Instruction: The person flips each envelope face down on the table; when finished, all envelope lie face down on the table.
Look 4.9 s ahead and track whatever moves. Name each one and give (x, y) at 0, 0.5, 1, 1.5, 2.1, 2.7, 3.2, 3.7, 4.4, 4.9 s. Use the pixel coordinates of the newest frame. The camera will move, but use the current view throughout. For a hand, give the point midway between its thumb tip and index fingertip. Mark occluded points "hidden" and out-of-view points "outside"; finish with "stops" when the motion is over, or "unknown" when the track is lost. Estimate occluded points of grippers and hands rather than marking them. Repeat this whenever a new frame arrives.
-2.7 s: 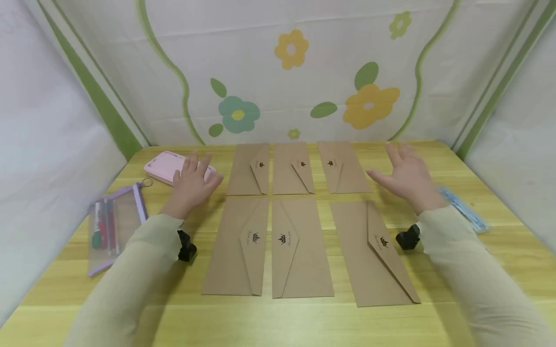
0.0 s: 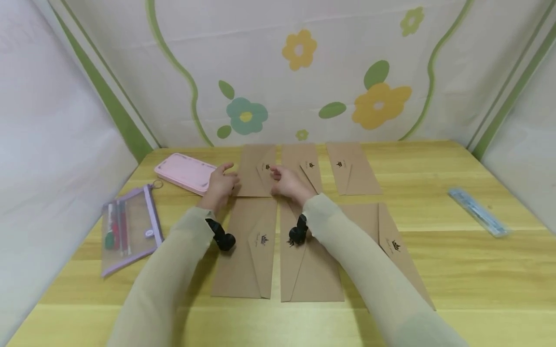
brown paper envelope: (256, 171) (252, 168) (248, 163) (248, 160) (252, 158) (257, 156) (252, 153) (257, 151) (256, 160) (258, 171)
left hand: (233, 171) (231, 171) (231, 161) (239, 153) (247, 150) (252, 149) (254, 153) (234, 162) (236, 171) (237, 180)
right hand: (270, 180) (267, 180) (260, 180) (255, 180) (251, 172) (251, 173) (269, 168) (275, 173) (274, 175) (273, 185)

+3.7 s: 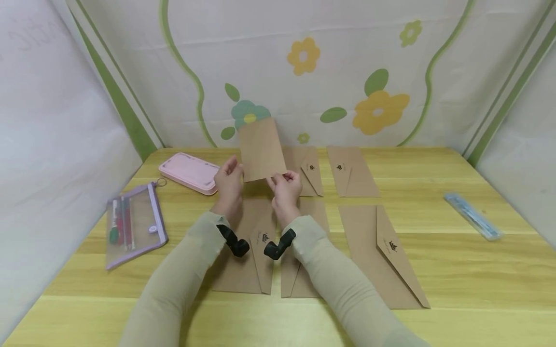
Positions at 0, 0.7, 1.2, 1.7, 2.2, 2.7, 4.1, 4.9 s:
brown paper envelope: (261, 150) (260, 159) (261, 170) stops
brown paper envelope: (303, 170) (303, 170) (303, 170) (303, 170) (303, 170) (303, 170) (298, 170) (278, 164)
left hand: (238, 161) (239, 171) (240, 179) (240, 172) (272, 170) (282, 180) (279, 175) (266, 163)
right hand: (277, 173) (277, 175) (275, 185) (291, 169) (319, 170) (323, 181) (315, 184) (288, 185)

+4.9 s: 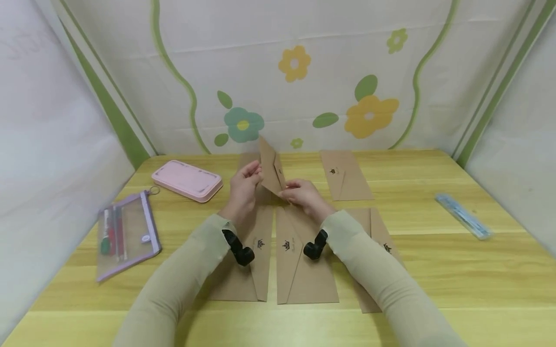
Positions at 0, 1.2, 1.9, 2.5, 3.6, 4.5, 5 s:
brown paper envelope: (272, 169) (286, 168) (286, 162) (290, 161) (295, 161) (294, 175) (291, 176)
left hand: (260, 168) (283, 159) (292, 164) (280, 176) (276, 177) (277, 191) (274, 188)
right hand: (282, 190) (281, 178) (296, 176) (313, 172) (315, 178) (313, 192) (314, 191)

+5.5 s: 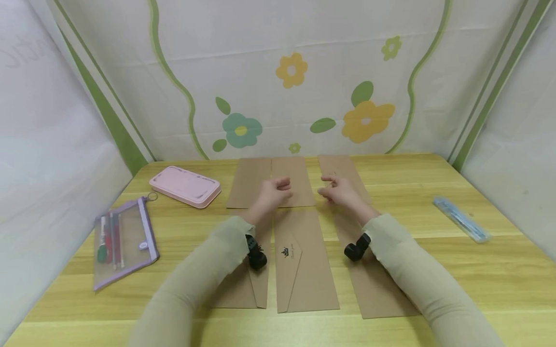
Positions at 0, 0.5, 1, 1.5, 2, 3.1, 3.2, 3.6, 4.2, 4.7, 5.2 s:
brown paper envelope: (344, 175) (344, 175) (344, 175) (342, 179) (340, 179) (327, 170) (325, 169) stops
left hand: (291, 185) (316, 187) (327, 190) (332, 194) (330, 192) (323, 174) (323, 173) (325, 168) (331, 165) stops
right hand: (321, 185) (344, 182) (368, 185) (367, 190) (367, 192) (345, 193) (341, 194) (333, 196) (331, 193) (332, 180) (334, 182)

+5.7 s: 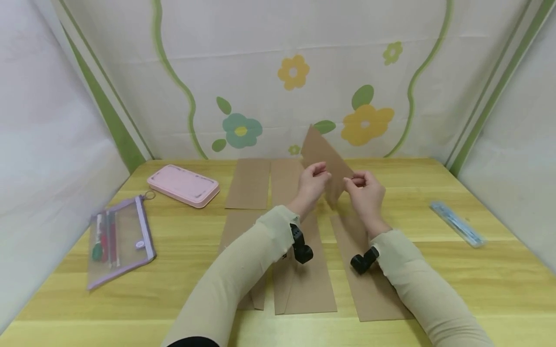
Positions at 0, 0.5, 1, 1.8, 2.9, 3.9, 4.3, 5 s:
brown paper envelope: (328, 164) (341, 155) (342, 159) (341, 177) (340, 181) stops
left hand: (329, 169) (324, 176) (328, 182) (327, 191) (325, 193) (287, 193) (255, 204) (222, 226)
right hand: (350, 178) (366, 177) (364, 182) (366, 192) (366, 194) (320, 199) (292, 220) (270, 234)

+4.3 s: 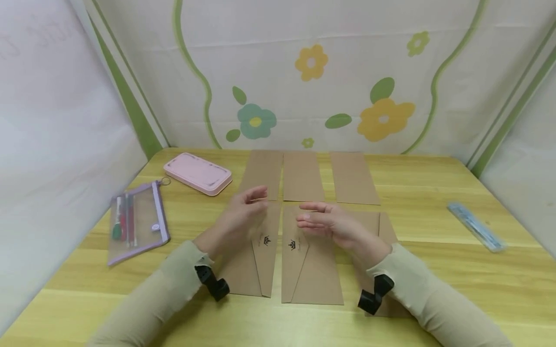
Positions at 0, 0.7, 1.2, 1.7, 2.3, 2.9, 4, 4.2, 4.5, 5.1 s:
brown paper envelope: (250, 250) (250, 250) (250, 245) (245, 242) (234, 236) (239, 231) (244, 231) (246, 230) (248, 229) (262, 228)
left hand: (267, 196) (234, 216) (232, 220) (223, 219) (216, 208) (231, 198) (236, 200) (237, 201) (241, 201) (250, 202)
right hand: (303, 214) (281, 226) (277, 230) (269, 231) (253, 229) (245, 226) (233, 228) (235, 229) (241, 230) (273, 217)

